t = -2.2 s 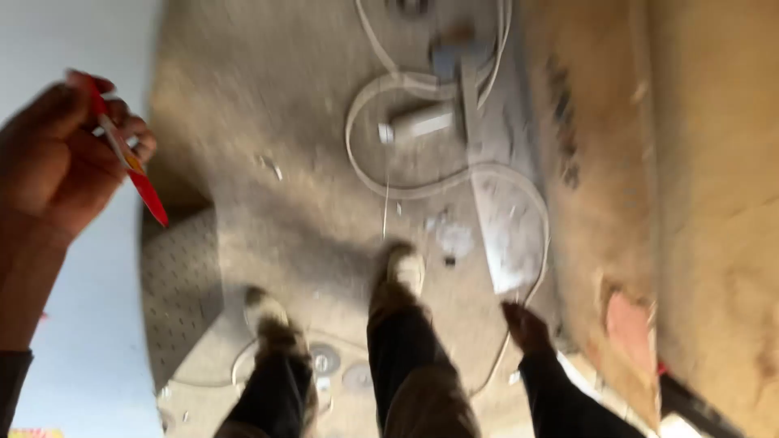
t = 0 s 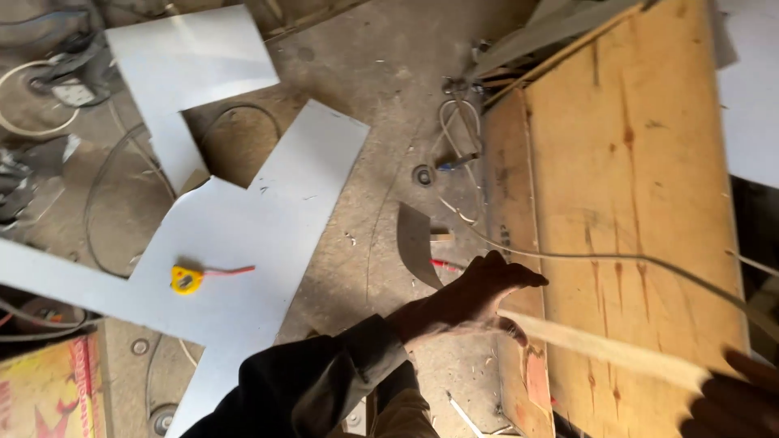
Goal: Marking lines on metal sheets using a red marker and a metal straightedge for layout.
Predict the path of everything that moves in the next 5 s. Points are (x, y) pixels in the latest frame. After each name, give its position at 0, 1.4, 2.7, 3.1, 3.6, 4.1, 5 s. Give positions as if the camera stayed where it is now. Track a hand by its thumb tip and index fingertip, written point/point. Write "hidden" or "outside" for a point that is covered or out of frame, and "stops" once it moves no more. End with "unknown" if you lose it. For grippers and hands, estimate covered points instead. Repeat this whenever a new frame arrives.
red marker: (448, 265) (544, 158) hidden hidden hidden (142, 365) (133, 308)
long shiny metal straightedge strip: (609, 349) (562, 103) (298, 111) (226, 198) (235, 257) (227, 297) (226, 268)
long white cable: (572, 255) (666, 240) (471, 190) stops
left hand: (522, 343)/(544, 281) (593, 139)/(576, 131) outside (26, 153)/(36, 162) (52, 254)/(67, 271) (70, 332)/(92, 346) (92, 268)/(105, 276)
right hand: (722, 332)/(777, 410) (776, 310)/(763, 306) (488, 182)/(473, 176) (401, 194)/(391, 196) (348, 214)/(342, 215) (310, 242)/(311, 245) (333, 245)/(331, 246)

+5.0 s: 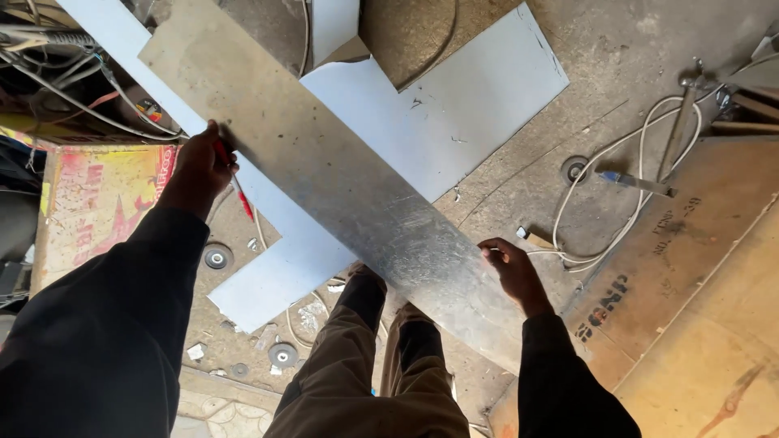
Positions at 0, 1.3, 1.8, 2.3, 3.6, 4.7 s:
red marker: (236, 185) (355, 194) (359, 179) (407, 74) (371, 155) (373, 207)
long shiny metal straightedge strip: (347, 195) (395, 148) (399, 127) (508, 151) (400, 110) (390, 150)
left hand: (211, 118)/(221, 134) (352, 145)/(354, 144) (349, 130)/(358, 134) (534, 83)/(510, 66) (373, 122)/(367, 127) (382, 175)/(378, 182)
right hand: (484, 250)/(478, 246) (489, 208)/(483, 206) (509, 177)/(501, 175) (629, 90)/(612, 89) (483, 150)/(474, 152) (464, 204)/(462, 200)

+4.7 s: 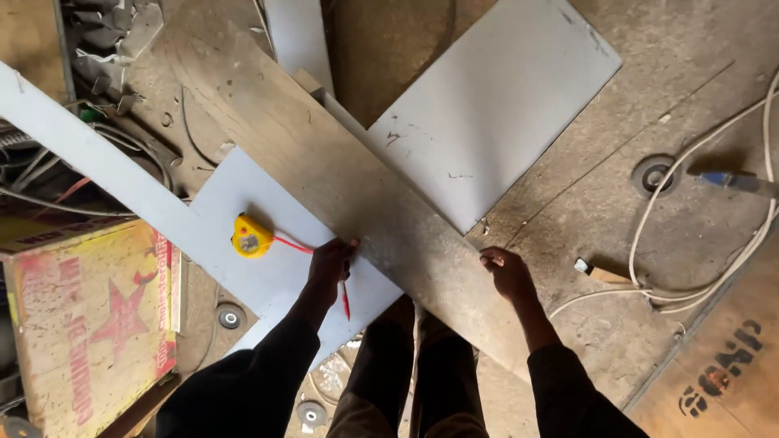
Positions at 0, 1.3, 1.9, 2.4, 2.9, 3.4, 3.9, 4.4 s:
red marker: (344, 292) (460, 203) (424, 170) (486, 218) (482, 218) (485, 216) (479, 218) (477, 218)
long shiny metal straightedge strip: (365, 207) (363, 207) (355, 182) (368, 194) (371, 197) stops
left hand: (355, 246)/(348, 257) (313, 166)/(245, 146) (315, 170)/(252, 126) (317, 172)/(254, 132) (320, 169)/(256, 131) stops
right hand: (480, 262)/(477, 255) (452, 219)/(450, 211) (424, 184)/(421, 185) (452, 229)/(480, 232) (453, 234)/(477, 236) stops

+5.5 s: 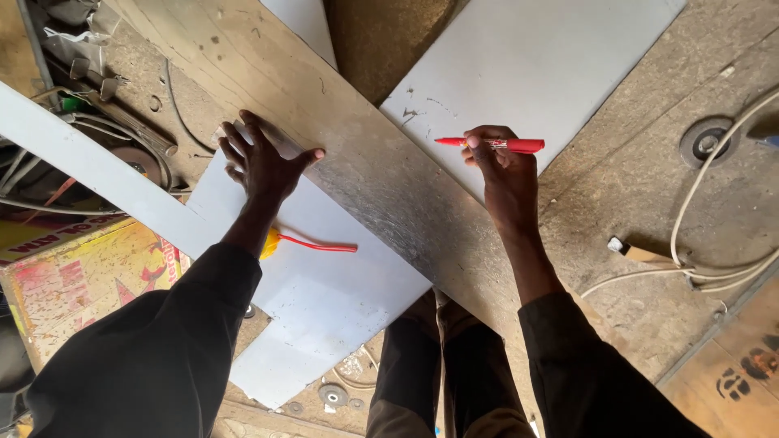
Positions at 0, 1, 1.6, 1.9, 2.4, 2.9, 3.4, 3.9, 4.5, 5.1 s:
red marker: (489, 144) (408, 123) (441, 149) (469, 173) (513, 210) (541, 240) (551, 258) (544, 264) (647, 239) (455, 128)
long shiny metal straightedge strip: (377, 183) (371, 182) (372, 177) (371, 179) (378, 181) (377, 181) (375, 184) (361, 178) (261, 183) (236, 341)
left hand: (323, 153)/(245, 112) (324, 152)/(244, 113) (323, 154)/(246, 114) (325, 153)/(247, 114) (326, 153)/(248, 113) (327, 154)/(249, 117) (323, 155)/(244, 116) (291, 127)/(247, 129) (101, 215)/(100, 218) (136, 421)/(153, 416)
right hand: (470, 140)/(469, 135) (401, 126)/(394, 116) (433, 155)/(424, 146) (463, 178)/(455, 168) (505, 216)/(498, 205) (533, 243)/(527, 235) (538, 254)/(535, 244) (523, 255)/(524, 257) (596, 230)/(603, 232) (436, 154)/(466, 161)

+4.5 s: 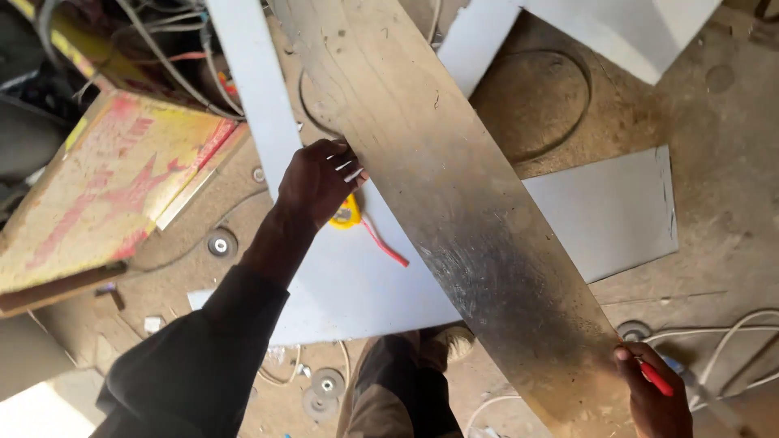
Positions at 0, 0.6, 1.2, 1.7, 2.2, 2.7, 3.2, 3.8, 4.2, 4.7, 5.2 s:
red marker: (648, 372) (619, 259) (573, 259) (556, 262) (573, 285) (573, 299) (542, 302) (594, 339) (588, 337) (597, 352) (594, 348)
long shiny metal straightedge strip: (450, 201) (382, 293) (431, 323) (433, 321) (421, 334) (430, 324) (427, 327) (438, 328) (432, 334) (442, 342) (438, 342)
left hand: (347, 152)/(345, 153) (257, 305)/(262, 309) (363, 346)/(350, 351) (371, 348)/(355, 349) (372, 356)/(357, 359) (368, 356)/(360, 360) (362, 361)/(355, 363) (367, 366)/(361, 380) (371, 372)/(365, 389) (378, 381)/(372, 395) (375, 377)/(366, 387)
right hand: (623, 352)/(617, 355) (599, 264)/(603, 276) (563, 266)/(562, 264) (549, 272)/(546, 268) (563, 292)/(558, 286) (559, 309)/(557, 295) (530, 318)/(527, 301) (567, 332)/(581, 335) (570, 326)/(577, 330) (572, 342)/(580, 343) (571, 339)/(586, 342)

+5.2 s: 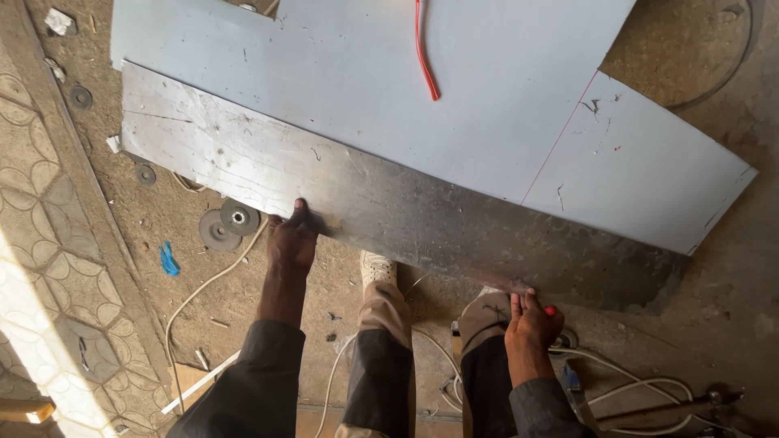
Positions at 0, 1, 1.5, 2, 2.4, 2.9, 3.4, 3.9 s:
red marker: (549, 311) (548, 309) (548, 308) (546, 309) (546, 310) (546, 309) (578, 318) (351, 113)
long shiny metal straightedge strip: (396, 213) (394, 208) (405, 213) (399, 206) (396, 208) (385, 199) (383, 192) (356, 186)
left hand: (301, 205)/(285, 211) (298, 200)/(287, 199) (303, 200)/(286, 199) (304, 197)/(287, 197) (304, 197)/(288, 193) (297, 198)/(288, 195) (298, 194)/(289, 193) (292, 186)/(282, 187)
right hand: (532, 292)/(544, 303) (528, 293)/(542, 304) (527, 291)/(534, 299) (525, 292)/(534, 299) (526, 293)/(538, 302) (526, 293)/(541, 305) (568, 304)/(566, 305) (341, 116)/(348, 110)

